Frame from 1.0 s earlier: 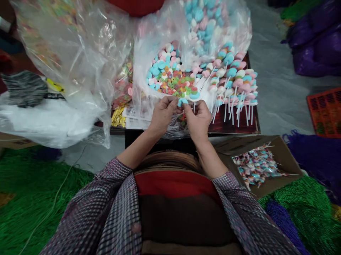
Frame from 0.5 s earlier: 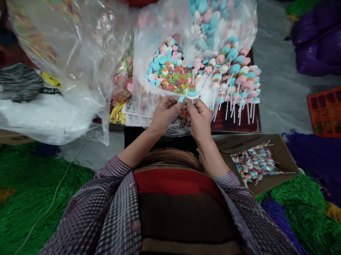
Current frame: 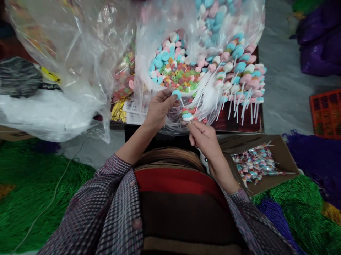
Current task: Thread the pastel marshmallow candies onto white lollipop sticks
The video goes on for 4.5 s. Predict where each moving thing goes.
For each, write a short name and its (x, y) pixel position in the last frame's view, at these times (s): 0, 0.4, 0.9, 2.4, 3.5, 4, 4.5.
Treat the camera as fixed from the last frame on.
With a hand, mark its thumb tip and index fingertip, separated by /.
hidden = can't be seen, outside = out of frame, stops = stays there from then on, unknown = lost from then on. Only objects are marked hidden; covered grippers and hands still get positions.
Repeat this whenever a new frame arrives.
white lollipop stick with stacked candies: (187, 116) (188, 116) (190, 118) (194, 106) (192, 107) (191, 107) (181, 106)
blue marshmallow: (176, 94) (177, 95) (181, 101) (195, 97) (191, 98) (189, 96) (177, 97)
small orange gummy ring: hidden hidden hidden hidden hidden (164, 71) (170, 77)
left hand: (177, 93)/(174, 91) (177, 97)/(176, 91) (184, 104)/(181, 98) (178, 82)/(171, 80) (166, 83)/(168, 83) (166, 76)/(165, 71) (173, 78)/(169, 75)
right hand: (187, 122)/(182, 129) (187, 123)/(182, 129) (189, 123)/(183, 128) (193, 110)/(188, 117) (192, 111)/(186, 117) (190, 110)/(184, 116) (179, 108)/(176, 117)

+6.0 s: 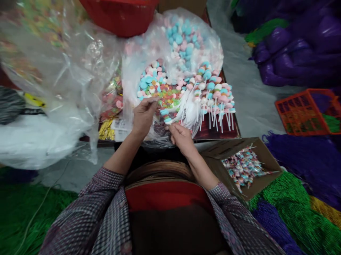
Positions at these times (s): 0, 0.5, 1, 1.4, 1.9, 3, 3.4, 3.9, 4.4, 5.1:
white lollipop stick with stacked candies: (168, 120) (169, 126) (173, 125) (184, 119) (183, 120) (179, 105) (177, 109) (176, 108) (175, 108) (175, 131)
blue marshmallow: (165, 113) (164, 119) (170, 120) (184, 112) (183, 113) (178, 96) (176, 100) (175, 100) (173, 99) (169, 124)
small orange gummy ring: (157, 101) (160, 109) (166, 116) (184, 107) (183, 108) (178, 91) (176, 95) (175, 96) (173, 95) (167, 120)
blue and white marshmallow: hidden hidden hidden hidden hidden (165, 105) (171, 115) (169, 116) (164, 115) (162, 111)
left hand: (158, 100)/(157, 99) (160, 109)/(163, 109) (170, 115)/(165, 120) (153, 100)/(158, 99) (138, 95)/(140, 94) (159, 106)/(161, 105) (165, 111)/(165, 111) (168, 113)/(167, 115) (166, 113)/(167, 116) (160, 110)/(162, 108)
right hand: (167, 123)/(164, 131) (169, 129)/(167, 136) (170, 126)/(169, 133) (180, 121)/(177, 125) (181, 122)/(177, 126) (172, 110)/(174, 117) (170, 115)/(173, 120) (165, 116)/(170, 117) (171, 116)/(170, 117) (176, 137)/(171, 141)

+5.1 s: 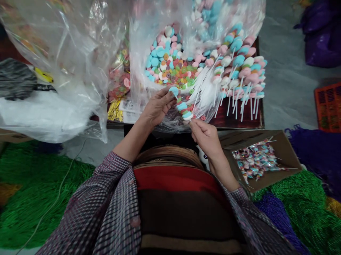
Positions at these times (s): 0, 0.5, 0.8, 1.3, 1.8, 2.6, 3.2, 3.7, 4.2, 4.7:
white lollipop stick with stacked candies: (187, 115) (188, 115) (181, 114) (179, 109) (180, 112) (236, 62) hidden hidden hidden hidden
blue marshmallow: (182, 107) (182, 107) (178, 105) (176, 100) (178, 102) (240, 52) hidden hidden hidden hidden
blue and white marshmallow: (174, 92) (175, 94) (174, 94) (171, 91) (175, 93) (243, 41) hidden hidden hidden hidden
white lollipop stick: hidden hidden hidden hidden hidden hidden (196, 94) (227, 86) (199, 100) (202, 103)
left hand: (172, 90)/(174, 89) (176, 97)/(176, 90) (173, 96)/(175, 89) (172, 94)/(171, 88) (174, 95)/(174, 88) (176, 101)/(180, 98) (173, 99)/(176, 95) (176, 98)/(180, 97) (177, 100)/(179, 95) (176, 100)/(177, 103)
right hand: (188, 122)/(182, 126) (188, 120)/(182, 125) (181, 117)/(174, 124) (180, 114)/(175, 122) (182, 121)/(177, 126) (219, 77)/(222, 72) (197, 100)/(191, 101) (219, 85)/(208, 80) (214, 96)/(211, 97) (222, 99)/(214, 97)

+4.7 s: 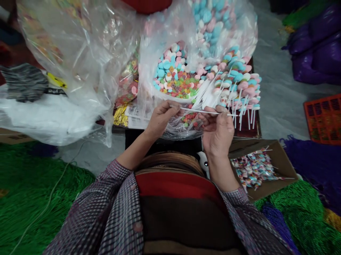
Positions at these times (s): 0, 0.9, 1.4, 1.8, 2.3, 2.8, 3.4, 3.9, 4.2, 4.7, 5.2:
white lollipop stick: (205, 112) (198, 126) (198, 125) (197, 127) (201, 126) (190, 123) (189, 130) (192, 124) (196, 119) stops
blue and white marshmallow: hidden hidden hidden hidden (175, 82) (181, 99) (182, 104) (188, 113) (196, 108) stops
left hand: (182, 108)/(181, 111) (163, 89)/(165, 88) unknown
right hand: (224, 109)/(216, 107) (195, 111)/(191, 110) (195, 113)/(190, 112) (195, 115)/(189, 112) (196, 112)/(192, 107) (183, 113)/(174, 111) (183, 113)/(176, 120) (184, 115)/(185, 130) (194, 110)/(188, 117) stops

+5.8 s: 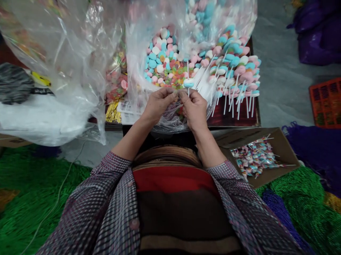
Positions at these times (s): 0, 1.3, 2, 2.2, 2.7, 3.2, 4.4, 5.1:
white lollipop stick: (189, 94) (189, 106) (187, 118) (186, 117) (191, 106) (200, 109) (188, 96) (190, 98)
blue and white marshmallow: (189, 84) (188, 98) (183, 110) (182, 110) (190, 99) (202, 101) (188, 89) (190, 91)
small green gummy ring: (176, 94) (175, 96) (174, 95) (173, 95) (190, 93) (202, 96) (187, 81) (189, 84)
left hand: (179, 90)/(176, 96) (172, 90)/(175, 96) (175, 91)/(176, 92) (175, 88)/(177, 94) (169, 79)/(173, 85) (158, 79)/(154, 80) (181, 95)/(176, 96) (182, 98)/(183, 98)
right hand: (181, 90)/(175, 89) (185, 105)/(178, 115) (181, 115)/(175, 122) (181, 115)/(175, 120) (186, 101)/(181, 108) (198, 102)/(192, 108) (182, 91)/(179, 100) (183, 94)/(181, 102)

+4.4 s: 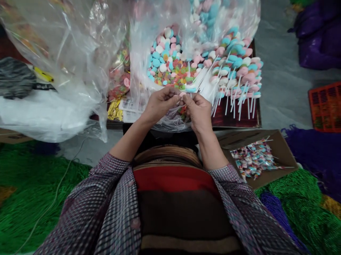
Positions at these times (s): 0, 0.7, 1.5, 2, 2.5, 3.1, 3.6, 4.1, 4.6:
white lollipop stick: (191, 96) (192, 97) (189, 119) (188, 120) (202, 113) (206, 114) (202, 114) (201, 116) (194, 118)
blue and white marshmallow: (191, 89) (192, 90) (186, 113) (185, 113) (202, 107) (206, 108) (203, 108) (200, 110) (192, 112)
small green gummy ring: (190, 81) (192, 83) (184, 108) (183, 109) (202, 101) (207, 102) (203, 102) (200, 104) (191, 107)
pink marshmallow: (182, 95) (180, 98) (173, 94) (176, 101) (202, 96) (208, 96) (204, 98) (200, 99) (189, 103)
left hand: (183, 94)/(178, 95) (185, 97)/(185, 98) (175, 93)/(178, 92) (176, 104)/(180, 94) (184, 96)/(190, 91) (185, 96)/(184, 99) (185, 92)/(185, 96) (181, 86)/(182, 89) (183, 84)/(182, 90)
right hand: (185, 90)/(181, 99) (186, 93)/(183, 101) (185, 118)/(179, 124) (185, 116)/(179, 124) (198, 108)/(192, 115) (204, 109)/(198, 114) (201, 109)/(194, 114) (199, 110)/(191, 117) (190, 113)/(184, 122)

